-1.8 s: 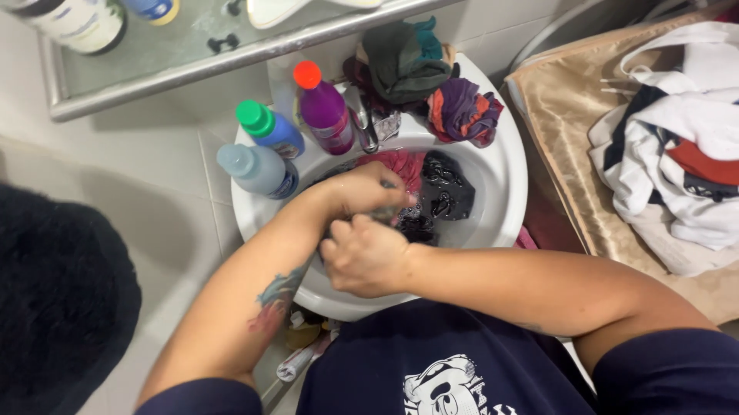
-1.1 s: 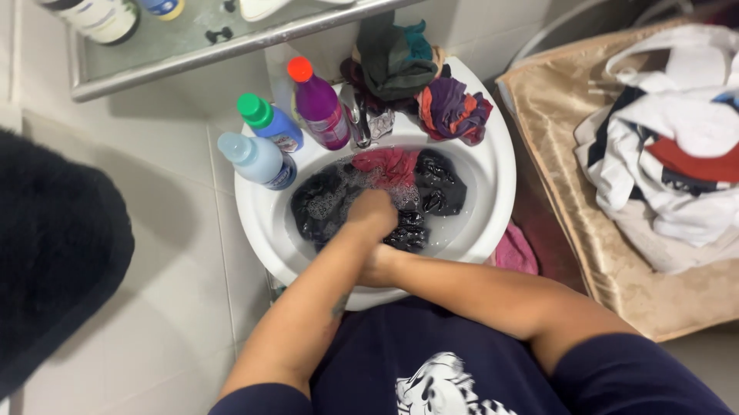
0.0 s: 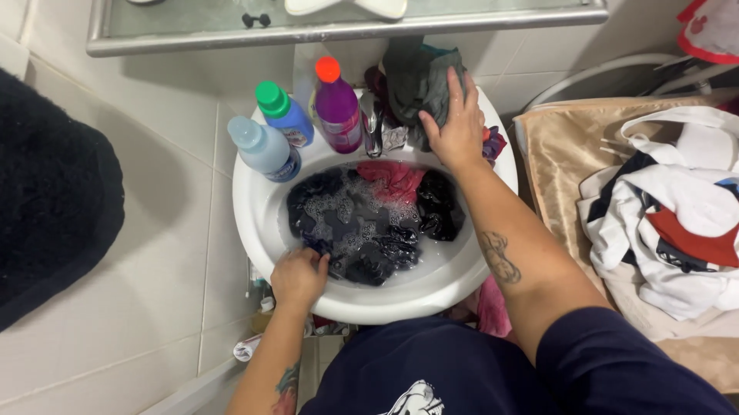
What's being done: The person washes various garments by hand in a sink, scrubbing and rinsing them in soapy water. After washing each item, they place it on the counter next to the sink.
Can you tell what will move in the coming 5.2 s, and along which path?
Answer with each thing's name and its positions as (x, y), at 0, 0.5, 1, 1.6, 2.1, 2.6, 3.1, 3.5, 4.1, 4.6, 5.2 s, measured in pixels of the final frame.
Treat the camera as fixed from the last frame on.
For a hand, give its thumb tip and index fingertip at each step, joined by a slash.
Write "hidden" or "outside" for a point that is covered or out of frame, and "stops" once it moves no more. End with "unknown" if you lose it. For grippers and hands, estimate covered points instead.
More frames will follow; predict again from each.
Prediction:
gray-green garment: (430, 90) (436, 92) (435, 104) stops
pinkish-red garment: (391, 181) (391, 181) (386, 178) (360, 195) (360, 215) (346, 218) (325, 191) (375, 214) (365, 235) (367, 174) (360, 197)
left hand: (325, 257)/(315, 263) (324, 257)/(315, 264) (322, 258)/(314, 263) (325, 260)/(315, 262) (323, 258)/(316, 260) (329, 224)/(325, 217) (343, 166)/(366, 167) (351, 198)/(359, 203) (373, 247)/(359, 213) (354, 191)/(344, 166) (343, 168)/(347, 168)
right hand: (422, 119)/(453, 70) (423, 125)/(464, 60) (391, 208)/(383, 188) (367, 156)/(382, 161) (380, 226)/(368, 212) (358, 194)/(348, 190) (313, 206)/(327, 196) (413, 172)/(416, 175) (373, 212)/(373, 211) (432, 140)/(420, 145) (372, 169)/(356, 180)

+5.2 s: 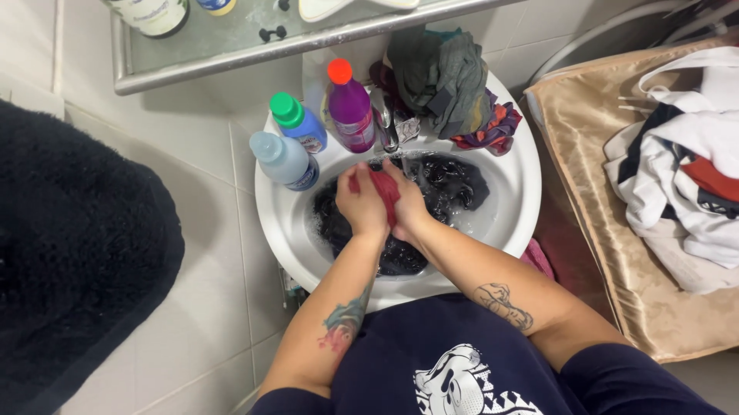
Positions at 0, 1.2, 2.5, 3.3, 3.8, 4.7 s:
pinkish-red garment: (383, 193) hidden (439, 61) stops
black garment: (457, 184) (457, 184) (430, 176) (402, 174) (407, 198) (393, 177)
left hand: (362, 166)/(365, 166) (384, 166)/(389, 181) (351, 241)/(345, 254) (357, 245)/(349, 255) (353, 241)/(346, 252) (376, 175)/(394, 167)
right hand: (389, 163)/(376, 176) (386, 226)/(389, 219) (431, 176)/(430, 170) (409, 152)/(405, 135) (394, 195)/(382, 176) (374, 167)/(368, 156)

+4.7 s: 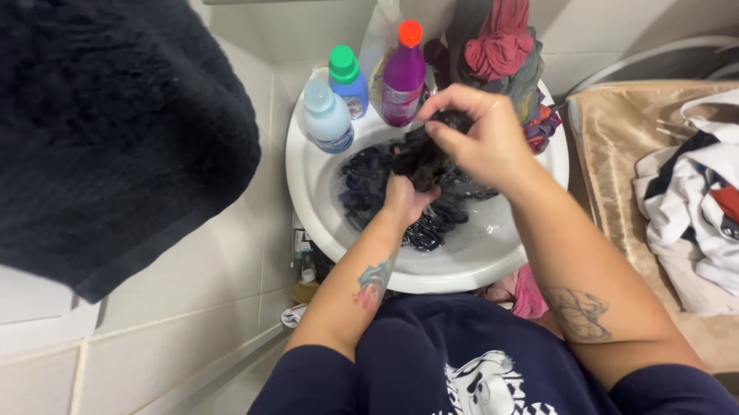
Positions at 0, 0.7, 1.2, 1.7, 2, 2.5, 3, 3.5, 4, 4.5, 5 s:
black garment: (430, 153) (427, 174) (410, 188) (411, 155) (411, 178) (420, 177) (445, 147) (418, 171) (415, 166) (410, 178) (413, 191)
left hand: (406, 152)/(424, 148) (376, 159)/(380, 172) (375, 169)/(377, 171) (310, 107)/(322, 112) (376, 161)/(374, 152) (436, 208)/(421, 167) (452, 160)/(438, 131) (402, 134)/(415, 147) (397, 131)/(402, 142) (440, 140)/(431, 159) (404, 143)/(407, 156)
right hand: (428, 130)/(424, 118) (462, 150)/(464, 150) (447, 202)/(443, 185) (522, 154)/(516, 153) (451, 170)/(455, 183) (420, 161)/(432, 175) (496, 114)/(467, 126) (434, 141)/(422, 149) (440, 153)/(432, 147) (402, 200)/(402, 183) (411, 197)/(419, 182)

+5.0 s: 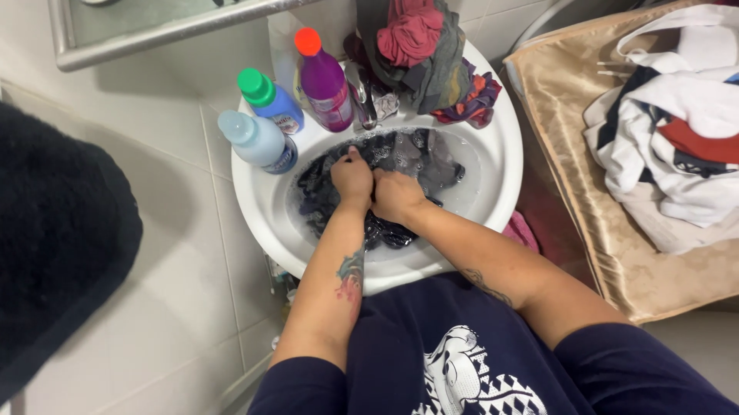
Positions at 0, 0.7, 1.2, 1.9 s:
black garment: (374, 191) (497, 93) (474, 82) (479, 81)
left hand: (353, 146)/(361, 158) (343, 241)/(334, 249) stops
right hand: (369, 201)/(375, 184) (485, 115)/(515, 76) (485, 67)/(485, 56) (458, 98)/(485, 44)

